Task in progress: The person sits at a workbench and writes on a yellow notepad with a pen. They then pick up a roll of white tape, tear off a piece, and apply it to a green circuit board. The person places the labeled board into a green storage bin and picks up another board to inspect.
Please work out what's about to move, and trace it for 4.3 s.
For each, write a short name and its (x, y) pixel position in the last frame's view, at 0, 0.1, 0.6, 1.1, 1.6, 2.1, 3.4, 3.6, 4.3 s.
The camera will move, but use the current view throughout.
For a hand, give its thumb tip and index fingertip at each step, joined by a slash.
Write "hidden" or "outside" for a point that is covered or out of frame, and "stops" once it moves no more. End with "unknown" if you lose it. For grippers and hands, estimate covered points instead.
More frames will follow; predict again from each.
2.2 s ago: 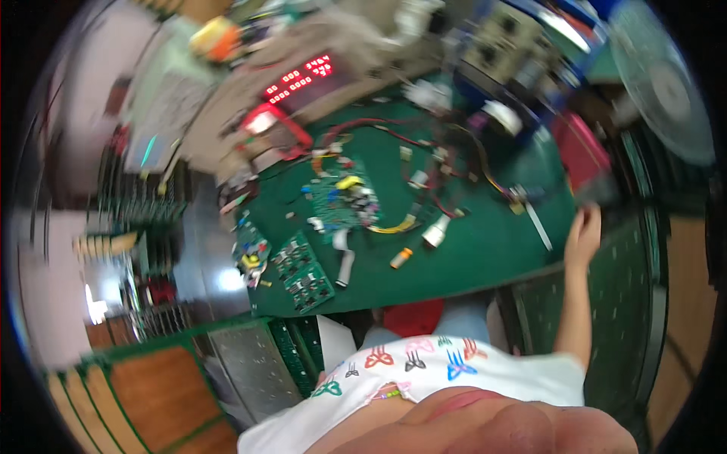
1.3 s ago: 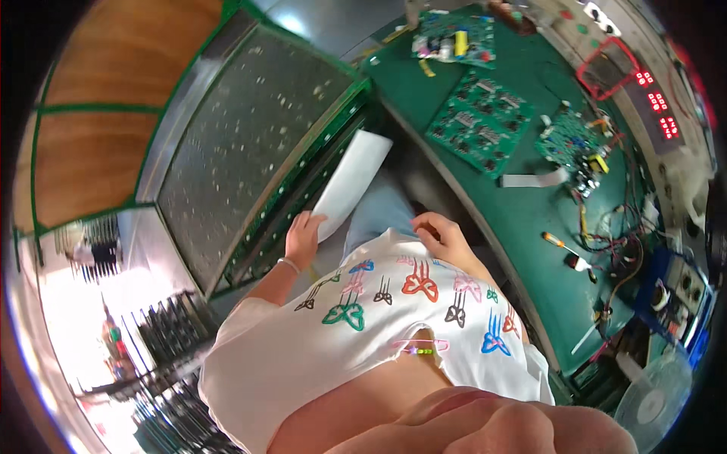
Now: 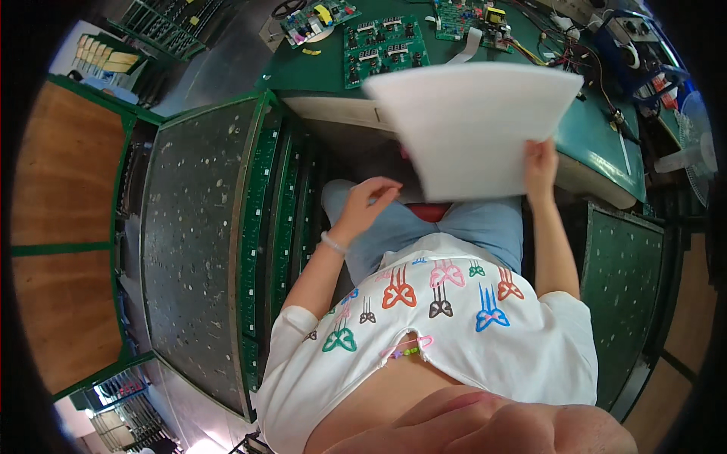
white foam sheet: (475, 128) (502, 129) (513, 130) (528, 117) (520, 75) (463, 150) (386, 182) (370, 184) (292, 248)
green circuit board with digit displays: (384, 50) (384, 50) (384, 50) (384, 50) (384, 50) (384, 50) (378, 34) (395, 9) (383, 16)
left hand: (393, 194)/(396, 187) (404, 197)/(406, 189) (385, 201)/(385, 195) (394, 216)/(393, 207) (382, 256)/(389, 246) (382, 195)/(375, 171) (318, 221)/(315, 211) (300, 230)/(296, 219) (289, 321)/(286, 317)
right hand: (529, 140)/(528, 132) (556, 144)/(555, 130) (570, 134)/(569, 117) (577, 117)/(575, 109) (576, 88)/(571, 79) (539, 146)/(533, 132) (427, 37)/(422, 24) (461, 18)/(450, 10) (457, 43)/(433, 34)

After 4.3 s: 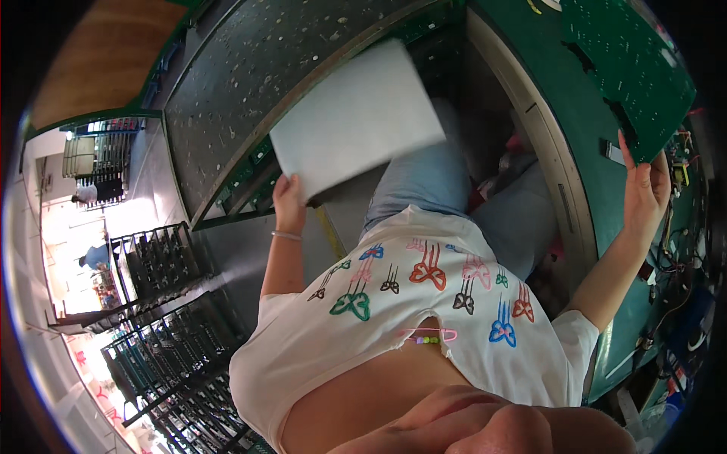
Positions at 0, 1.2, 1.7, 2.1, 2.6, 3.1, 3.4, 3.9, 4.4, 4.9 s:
white foam sheet: (356, 119) (310, 99) (312, 102) (326, 87) stops
green circuit board with digit displays: (628, 68) (621, 114) (575, 81) (599, 88) (564, 86) (559, 93) (557, 93) (552, 92) (564, 92) (571, 88)
left hand: (296, 175)/(297, 169) (242, 142)/(241, 150) (294, 146)/(287, 141) (464, 102)/(466, 76) (512, 63)/(513, 47) (515, 77)/(517, 59) (511, 77)/(513, 60) (507, 77)/(511, 63) (521, 75)/(529, 58) (533, 87)/(537, 72)
right hand: (650, 165)/(643, 131) (639, 216)/(631, 177) (582, 155)/(601, 140) (599, 160)/(621, 135) unknown

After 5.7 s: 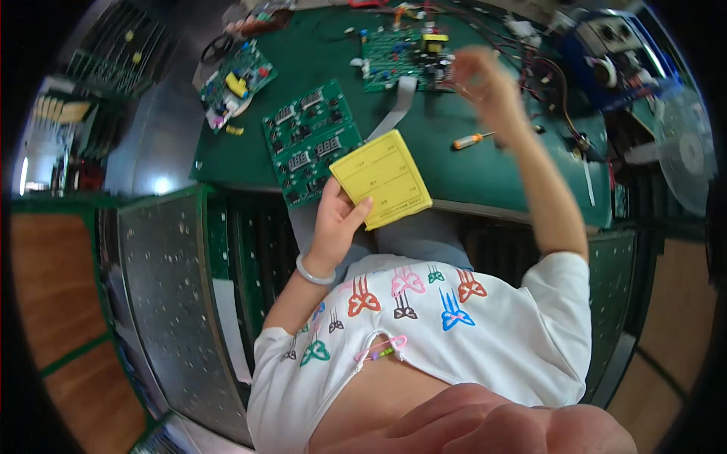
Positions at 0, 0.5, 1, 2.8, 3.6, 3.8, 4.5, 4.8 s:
yellow notepad: (381, 179) (357, 191) (331, 218) (426, 169) (429, 174) stops
black pen: hidden hidden hidden (447, 149) (456, 172) stops
left hand: (371, 201)/(359, 164) (342, 216)/(322, 184) (317, 238)/(309, 213) (419, 201)/(435, 220) (412, 193)/(430, 223) (415, 195)/(431, 222) (416, 200)/(433, 216) (415, 200)/(432, 214)
right hand: (466, 76)/(458, 60) (496, 10)/outside (504, 0)/outside (514, 120)/(452, 138) (412, 170)/(429, 170) (412, 170)/(429, 169) (415, 164)/(433, 166) (418, 164)/(435, 166)

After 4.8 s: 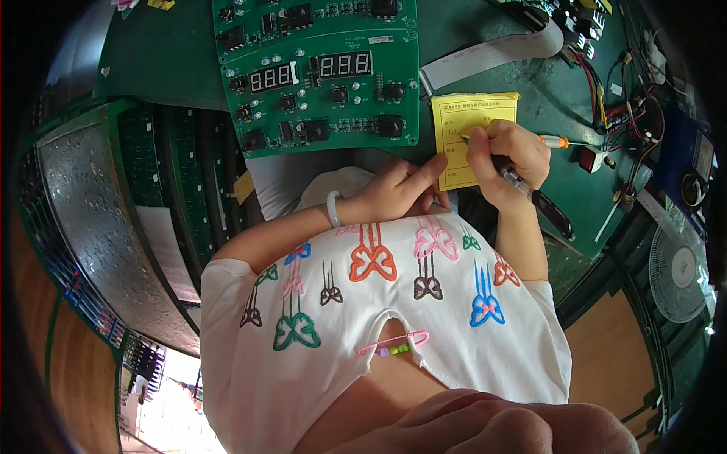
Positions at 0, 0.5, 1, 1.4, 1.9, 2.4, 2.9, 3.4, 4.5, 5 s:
black pen: (526, 191) (527, 192) (541, 185) (538, 181) (538, 181) (519, 210) (514, 211) (517, 211) (551, 201) (543, 202)
left hand: (439, 162)/(449, 180) (441, 160)/(450, 183) (442, 158)/(453, 176) (440, 161)/(451, 181) (439, 157)/(450, 181) (451, 178)/(452, 192) (449, 175)/(452, 189) (449, 174)/(453, 185) (445, 173)/(445, 198) (442, 176)/(442, 198)
right hand: (471, 130)/(497, 156) (477, 130)/(501, 157) (489, 128)/(511, 153) (483, 129)/(507, 152) (483, 128)/(506, 152) (467, 163)/(490, 182) (465, 158)/(492, 182) (470, 156)/(497, 181) (506, 156)/(524, 174) (499, 156)/(519, 174)

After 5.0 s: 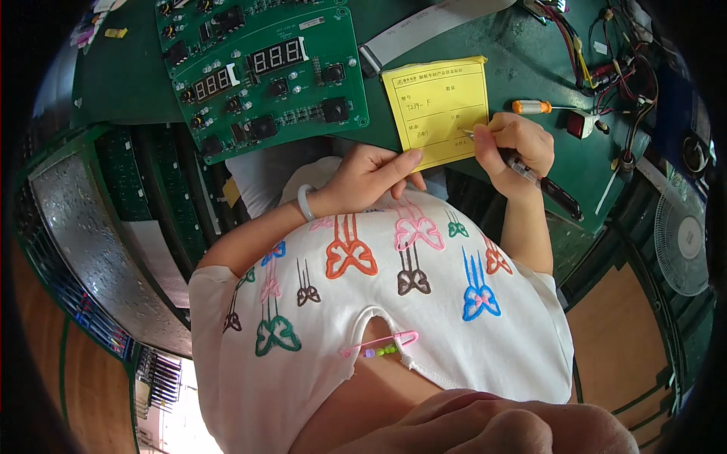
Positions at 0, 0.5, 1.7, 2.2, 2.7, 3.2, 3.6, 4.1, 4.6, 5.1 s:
yellow notepad: (438, 111) (438, 111) (437, 111) (438, 110) (439, 110) (440, 111) (438, 113) (438, 113) (439, 109) (430, 125)
black pen: (528, 175) (531, 175) (533, 178) (529, 176) (527, 176) (529, 162) (527, 157) (528, 159) (481, 187) (463, 201)
left hand: (415, 157)/(419, 181) (416, 156)/(418, 184) (416, 154)/(419, 181) (416, 153)/(418, 181) (417, 153)/(418, 182) (421, 165)/(417, 186) (419, 167)/(413, 189) (420, 165)/(414, 190) (411, 160)/(415, 184) (418, 185)/(412, 190)
right hand: (473, 129)/(498, 146) (477, 127)/(500, 146) (486, 121)/(508, 147) (475, 132)/(499, 150) (474, 128)/(499, 146) (464, 107)/(493, 121) (469, 102)/(494, 121) (472, 103)/(495, 123) (443, 179)/(451, 151) (447, 187)/(453, 187)

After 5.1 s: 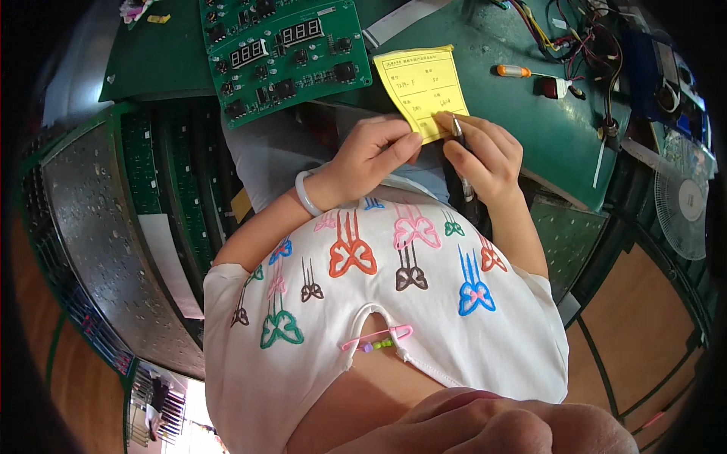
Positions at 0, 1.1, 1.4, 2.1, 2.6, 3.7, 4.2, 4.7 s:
yellow notepad: (423, 92) (483, 100) (444, 79) (431, 75) stops
black pen: (461, 157) (532, 169) (492, 150) (509, 122) (507, 125) (514, 126) (521, 120) (528, 114)
left hand: (419, 143)/(414, 156) (414, 93)/(412, 84) (397, 60)/(427, 56) (421, 150)/(443, 137) stops
right hand: (445, 148)/(450, 142) (487, 132)/(530, 122) (470, 115)/(507, 112) (444, 109)/(467, 116) (444, 112)/(467, 118) (454, 103)/(481, 116) unknown

